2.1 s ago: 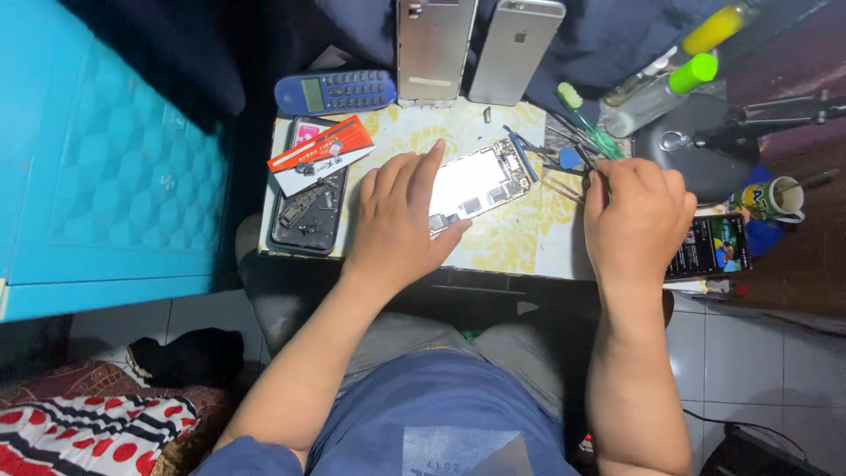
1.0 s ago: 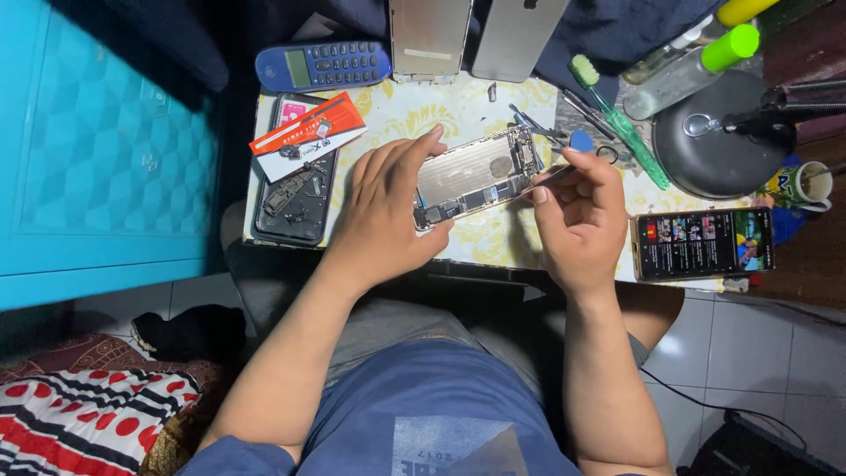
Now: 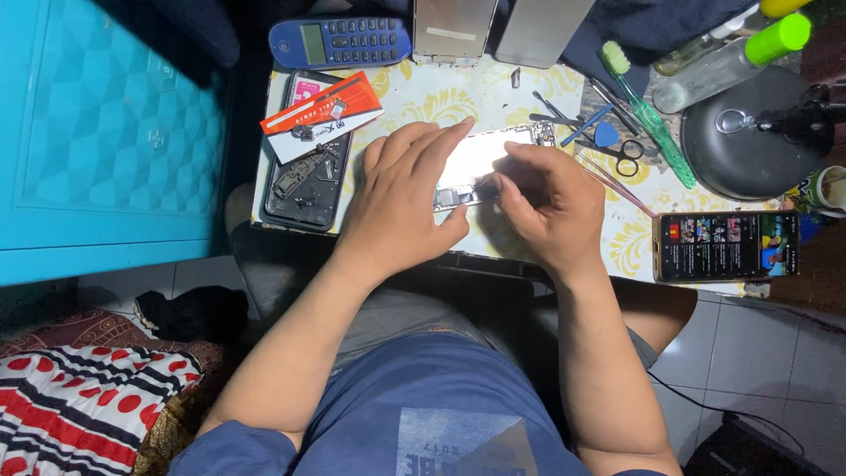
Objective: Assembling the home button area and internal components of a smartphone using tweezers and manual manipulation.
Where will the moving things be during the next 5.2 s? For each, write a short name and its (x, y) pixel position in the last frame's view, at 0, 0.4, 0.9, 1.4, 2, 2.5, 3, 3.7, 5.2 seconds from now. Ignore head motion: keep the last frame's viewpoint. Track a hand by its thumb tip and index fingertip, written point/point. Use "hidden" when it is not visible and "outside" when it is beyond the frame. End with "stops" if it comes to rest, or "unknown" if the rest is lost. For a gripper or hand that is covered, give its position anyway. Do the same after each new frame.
small black screwdriver: (502, 180) (501, 179) (494, 181) (493, 178) (504, 177) (599, 142) (614, 158) stops
pink tweezers: (619, 188) (619, 188) (619, 188) (619, 188) (619, 188) hidden hidden (523, 195) (488, 192)
left hand: (458, 209)/(470, 126) (458, 210)/(466, 121) (455, 212)/(462, 117) (457, 211)/(462, 117) (458, 211)/(467, 123) (460, 209)/(470, 145) (472, 257)/(459, 200) (467, 266)/(462, 197) (468, 265)/(461, 198)
right hand: (499, 176)/(509, 146) (488, 184)/(491, 162) (480, 178)/(482, 153) (488, 178)/(485, 160) (493, 172)/(499, 145) (613, 147)/(614, 121) (621, 186)/(638, 166) (531, 200)/(530, 183) (494, 196)/(496, 189)

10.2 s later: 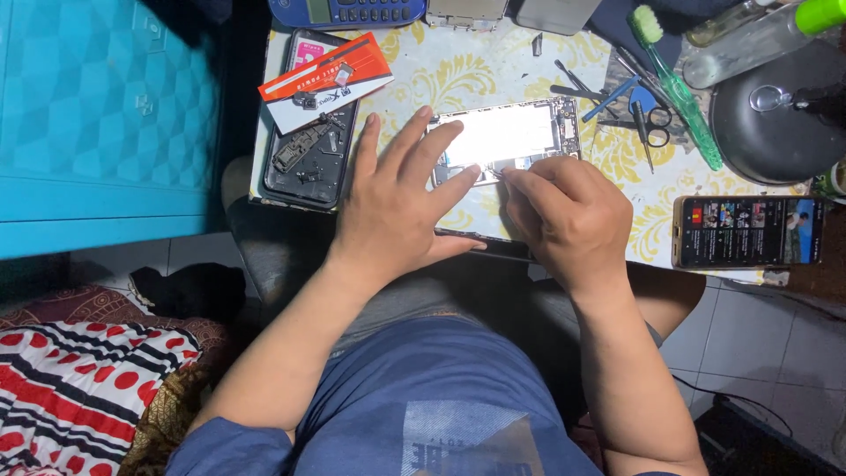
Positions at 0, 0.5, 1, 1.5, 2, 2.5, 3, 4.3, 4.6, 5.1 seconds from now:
small black screwdriver: (642, 135) (642, 135) (640, 121) (589, 133) (516, 154) (513, 156) (513, 161) (510, 164) (517, 159) (673, 138)
pink tweezers: (502, 177) (504, 182) (630, 178) stops
left hand: (480, 245)/(473, 176) (479, 244)/(472, 177) (480, 246)/(471, 179) (477, 245)/(472, 179) (478, 244)/(476, 174) (477, 243)/(477, 172) (479, 243)/(464, 182) (475, 244)/(481, 173) (477, 246)/(476, 173) (503, 249)/(482, 159)
right hand: (514, 178)/(511, 172) (516, 186)/(515, 179) (648, 139)/(656, 122) (581, 140)/(606, 135) (509, 162)/(540, 133) (505, 163)/(529, 138) (497, 153)/(509, 144) (502, 162)/(498, 145) (525, 154)/(519, 129) (703, 117)/(727, 124)

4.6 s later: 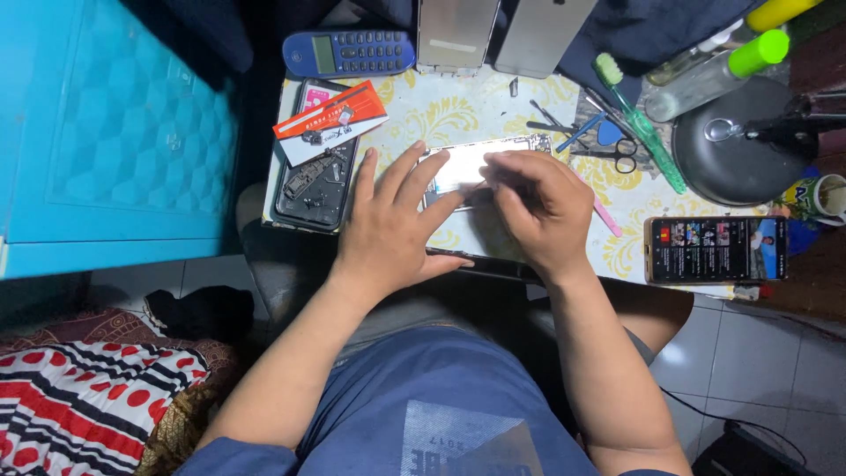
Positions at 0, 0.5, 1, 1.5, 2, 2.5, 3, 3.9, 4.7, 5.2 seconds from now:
small black screwdriver: (494, 184) (626, 165) (621, 167) stops
pink tweezers: (601, 212) (601, 212) (601, 212) (528, 202) (493, 204) stops
left hand: (466, 262)/(462, 197) (487, 264)/(465, 185) (480, 230)/(455, 181) (477, 241)/(453, 196) (475, 262)/(459, 198) stops
right hand: (503, 180)/(495, 159) (651, 147)/(674, 152) (625, 174)/(630, 190) (536, 204)/(527, 205) (505, 208)/(502, 209) stops

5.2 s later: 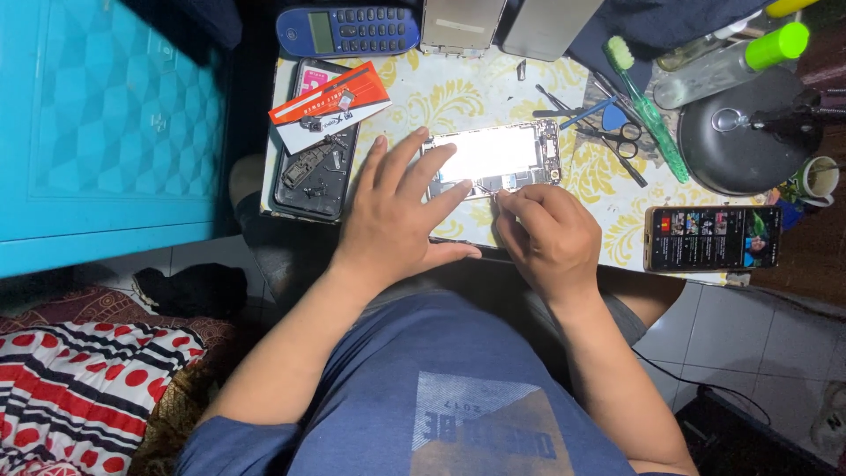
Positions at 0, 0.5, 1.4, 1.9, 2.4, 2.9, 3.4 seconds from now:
left hand: (479, 252)/(465, 188) (478, 252)/(464, 188) (479, 251)/(465, 187) (478, 251)/(464, 187) (479, 251)/(465, 187) (479, 253)/(465, 187) (461, 206)/(452, 170)

